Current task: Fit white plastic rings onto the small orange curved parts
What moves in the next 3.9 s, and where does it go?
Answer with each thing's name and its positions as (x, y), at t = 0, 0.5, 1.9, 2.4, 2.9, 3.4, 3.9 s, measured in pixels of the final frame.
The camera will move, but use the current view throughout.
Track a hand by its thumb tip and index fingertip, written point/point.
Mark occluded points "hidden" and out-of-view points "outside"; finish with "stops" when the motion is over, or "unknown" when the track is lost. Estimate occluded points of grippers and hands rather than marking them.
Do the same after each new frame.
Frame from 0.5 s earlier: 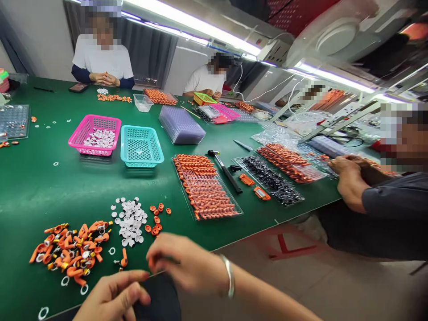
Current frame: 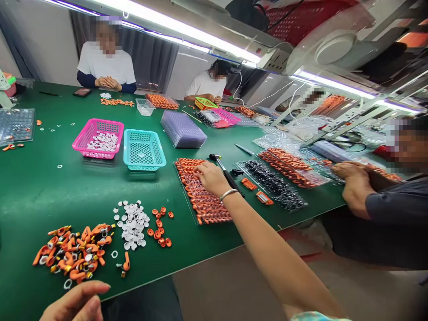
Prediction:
small orange curved part: (126, 264) (126, 264) (135, 298) (133, 294) (124, 299) (128, 310) (131, 306)
white plastic ring: (68, 284) (68, 284) (117, 299) (120, 294) (120, 297) (122, 303) (125, 298)
right hand: (192, 173)/(194, 171) (187, 183)/(179, 183) (126, 296)/(124, 307) (120, 287)/(126, 298) (119, 291)/(127, 300) (126, 302)/(130, 307) (128, 299)/(133, 305)

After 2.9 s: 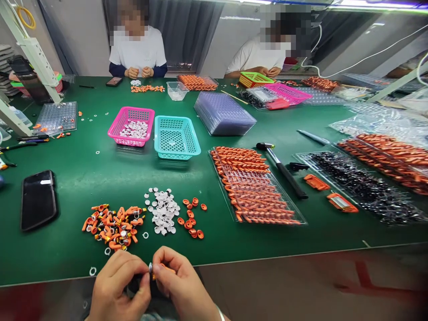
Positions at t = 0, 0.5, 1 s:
small orange curved part: (156, 272) (159, 281) (161, 279)
right hand: (151, 263)/(157, 272) (158, 275)/(160, 280) (159, 272)/(163, 278)

